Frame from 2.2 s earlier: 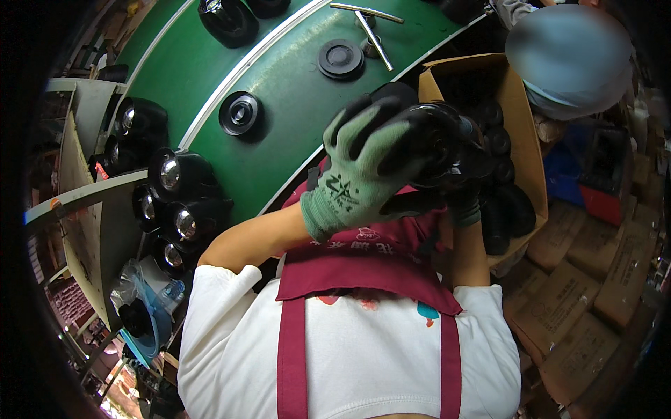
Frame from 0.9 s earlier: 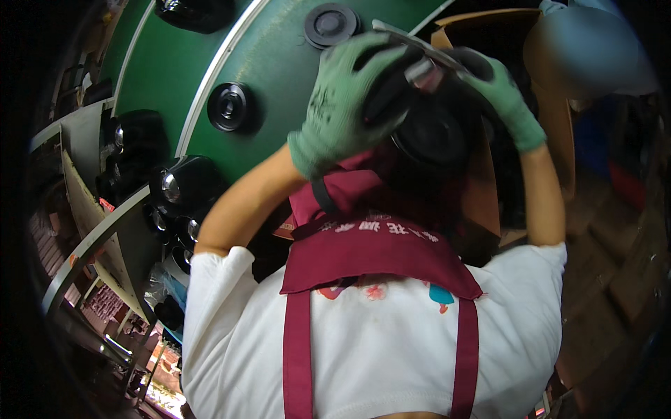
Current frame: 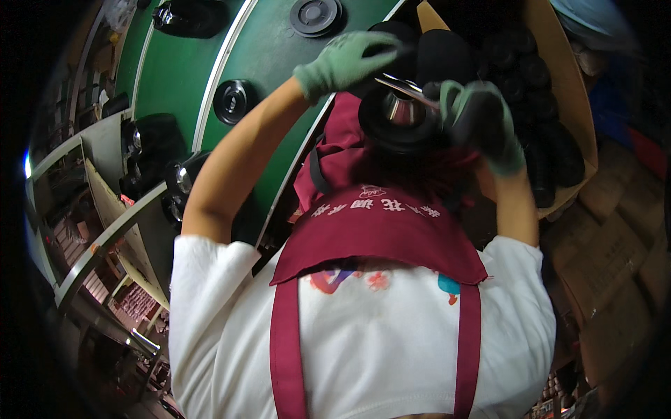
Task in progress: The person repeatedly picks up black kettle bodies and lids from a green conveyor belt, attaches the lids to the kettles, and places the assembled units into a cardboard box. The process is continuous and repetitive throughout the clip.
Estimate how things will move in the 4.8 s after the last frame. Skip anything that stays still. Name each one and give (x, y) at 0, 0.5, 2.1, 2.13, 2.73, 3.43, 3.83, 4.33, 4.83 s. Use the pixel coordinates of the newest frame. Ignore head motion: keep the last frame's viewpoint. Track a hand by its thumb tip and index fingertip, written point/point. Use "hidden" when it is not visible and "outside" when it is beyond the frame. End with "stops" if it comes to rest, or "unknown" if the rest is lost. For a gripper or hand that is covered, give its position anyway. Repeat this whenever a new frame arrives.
black kettle body: (401, 123) (401, 123) (337, 87) (303, 83) (201, 9) (206, 13) stops
black kettle body: (153, 138) (153, 138) (153, 138) (153, 138) (147, 128) (206, 53) (352, 136) (339, 157) (288, 155)
metal T-handle wrench: (406, 98) (425, 107) outside stops
left hand: (404, 60)/(409, 39) (418, 17)/outside (320, 129)/(299, 85) (280, 103)/(251, 68) (156, 90)/(133, 111) (156, 103)/(120, 83) (327, 174)/(283, 146) (298, 188)/(271, 170) (284, 187)/(288, 164)
right hand: (448, 122)/(440, 119) (427, 47)/(426, 26) outside outside (203, 11)/outside (274, 31)/(215, 25) (346, 90)/(334, 48) (392, 145)/(375, 106) (323, 36)/outside

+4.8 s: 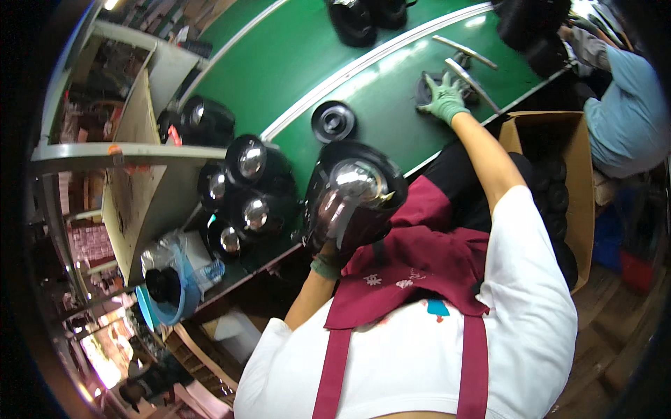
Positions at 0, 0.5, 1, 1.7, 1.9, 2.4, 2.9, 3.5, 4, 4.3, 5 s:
black kettle body: (351, 197) (378, 181) (420, 204) (453, 220) (451, 221) (444, 214) (452, 210) (441, 209) (453, 203) (464, 207) (471, 163)
round black lid: (436, 92) (442, 161) (489, 205) (521, 225) (523, 230) (511, 215) (516, 217) (507, 216) (525, 218) (528, 219) (534, 184)
left hand: (350, 222)/(356, 203) (354, 207)/(362, 190) (370, 213)/(378, 196) (394, 204)/(401, 185) (396, 212)/(410, 193) (385, 198)/(398, 178) (410, 197)/(415, 158) (408, 185)/(417, 164) (405, 186)/(417, 169) (429, 191)/(444, 159) (449, 109)/(435, 98)
right hand: (421, 111)/(425, 73) (437, 200)/(452, 128) (479, 237)/(492, 171) (521, 232)/(520, 177) (518, 234)/(522, 175) (518, 215)/(517, 177) (511, 210)/(512, 173) (506, 191)/(490, 174) (515, 213)/(528, 179) (502, 226)/(531, 197) (502, 192)/(524, 168)

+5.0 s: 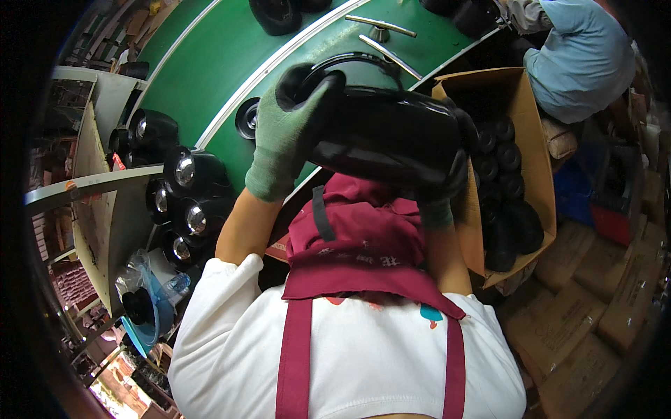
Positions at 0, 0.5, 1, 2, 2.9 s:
black kettle body: (383, 133) (225, 54) (244, 36) stops
left hand: (336, 82)/(327, 74) (219, 40)/(221, 29) (323, 180)/(345, 159) (358, 279)/(373, 254) (352, 250)/(358, 242)
right hand: (424, 159)/(448, 131) (443, 155)/(437, 141) (391, 321)/(382, 296) (382, 291)/(396, 270) (398, 296)/(404, 275)

